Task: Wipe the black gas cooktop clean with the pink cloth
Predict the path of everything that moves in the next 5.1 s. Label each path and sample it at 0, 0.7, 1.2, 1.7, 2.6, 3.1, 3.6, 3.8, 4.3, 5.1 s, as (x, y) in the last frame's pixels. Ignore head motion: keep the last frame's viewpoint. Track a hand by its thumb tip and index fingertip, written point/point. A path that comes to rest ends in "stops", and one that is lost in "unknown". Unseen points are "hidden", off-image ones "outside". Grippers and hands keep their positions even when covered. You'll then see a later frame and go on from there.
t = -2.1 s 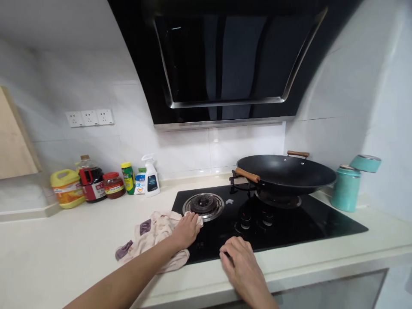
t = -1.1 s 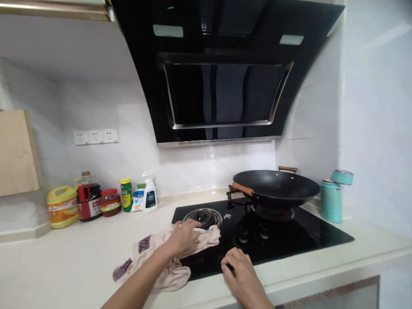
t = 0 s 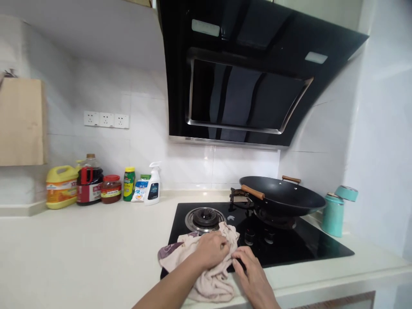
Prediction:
pink cloth with purple patch: (200, 260) (204, 262) (204, 259) (214, 270) (257, 264) (202, 281) (222, 257) (222, 258) (179, 283) (300, 273)
left hand: (227, 243)/(226, 250) (221, 239)/(228, 239) (210, 237)/(212, 234) unknown
right hand: (236, 261)/(231, 261) (235, 258)/(231, 249) (210, 254)/(216, 236) (248, 272)/(250, 270) (253, 259)/(262, 241) (191, 278)/(193, 255) (224, 233)/(224, 231) (212, 235)/(215, 236) (158, 281)/(158, 262) (297, 274)/(294, 273)

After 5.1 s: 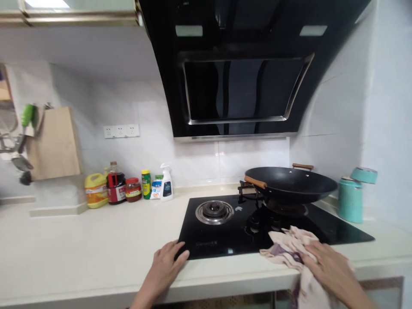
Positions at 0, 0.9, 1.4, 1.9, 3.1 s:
pink cloth with purple patch: (304, 256) (230, 251) (192, 248) (200, 268) (208, 240)
left hand: (183, 252)/(183, 243) (182, 250)/(181, 244) (173, 240)/(177, 236) (176, 243)/(180, 240) (226, 237)/(215, 221)

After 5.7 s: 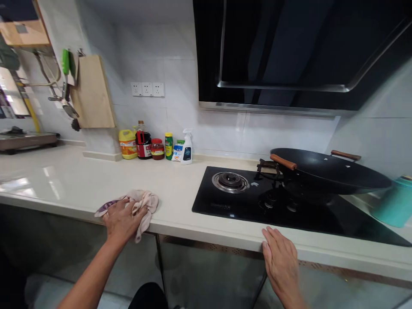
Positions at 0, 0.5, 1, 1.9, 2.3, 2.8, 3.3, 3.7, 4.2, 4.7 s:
pink cloth with purple patch: hidden (221, 224) (264, 231) (270, 236) (184, 223) (160, 221) (265, 242) (263, 243) (159, 223) (184, 227)
right hand: (264, 244)/(262, 229) (266, 246)/(270, 229) (292, 246)/(295, 232) (316, 244)/(309, 235) (313, 244)/(308, 234) (318, 246)/(311, 235) (320, 246)/(312, 236) (320, 248)/(312, 235) (318, 247)/(311, 235) (316, 246)/(311, 235)

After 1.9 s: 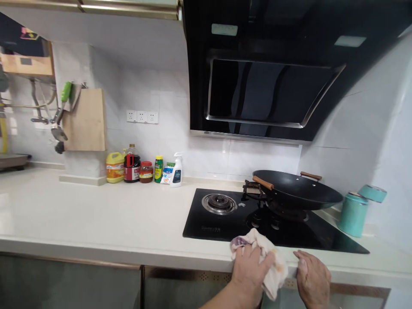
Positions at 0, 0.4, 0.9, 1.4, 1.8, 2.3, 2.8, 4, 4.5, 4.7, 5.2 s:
pink cloth with purple patch: (261, 257) (176, 252) (150, 252) (257, 265) (255, 266) (149, 254) (176, 256) (232, 258) (306, 262) (293, 263) (262, 264)
left hand: (259, 271)/(271, 258) (165, 260)/(178, 241) (148, 266)/(151, 240) (254, 266)/(257, 255) (250, 271)/(251, 258) (140, 259)/(147, 243) (173, 268)/(177, 244) (207, 233)/(206, 227) (209, 235)/(208, 231) (211, 235)/(209, 232) (213, 236)/(210, 232)
right hand: (301, 262)/(296, 253) (300, 262)/(294, 252) (303, 263)/(297, 253) (304, 263)/(298, 254) (305, 265)/(298, 253) (304, 265)/(297, 253) (302, 263)/(296, 253) (218, 258)/(213, 246) (300, 258)/(300, 245) unknown

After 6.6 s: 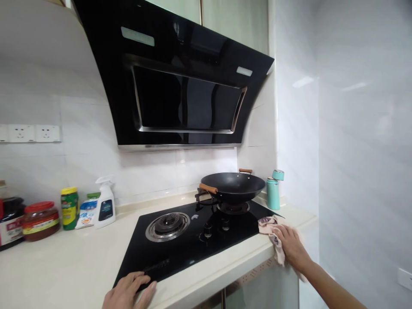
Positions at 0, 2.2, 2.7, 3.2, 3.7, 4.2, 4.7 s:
pink cloth with purple patch: (276, 236) outside (193, 294) (266, 246) outside (176, 286) (185, 265)
right hand: (282, 241)/(273, 232) outside/(133, 308) (192, 303)/(183, 284) (257, 239)/(257, 230) (164, 290)/(163, 292) (181, 245)/(183, 232) (175, 249)/(183, 239)

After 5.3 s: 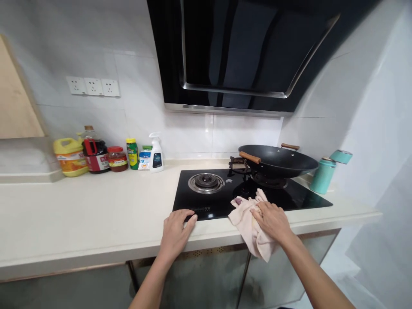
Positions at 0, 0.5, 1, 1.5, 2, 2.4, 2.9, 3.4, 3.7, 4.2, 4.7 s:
pink cloth with purple patch: (254, 222) (202, 225) (192, 223) (210, 209) (154, 203) (102, 227) (190, 235) (131, 244) (71, 251) (181, 241) (181, 244)
left hand: (195, 216)/(195, 214) (193, 214)/(190, 204) (204, 225)/(196, 206) (230, 209)/(218, 193) (170, 197)/(157, 189) (122, 217)/(104, 209) (207, 232)/(198, 218) (145, 239)/(138, 226) (85, 238)/(77, 230) (197, 239)/(188, 226) (195, 245)/(189, 228)
right hand: (252, 210)/(256, 211) (192, 207)/(195, 207) (227, 207)/(224, 209) (236, 211)/(235, 212) (236, 213)/(234, 212) (235, 214)/(234, 212) (236, 214)/(233, 212) (236, 215)/(234, 212) stops

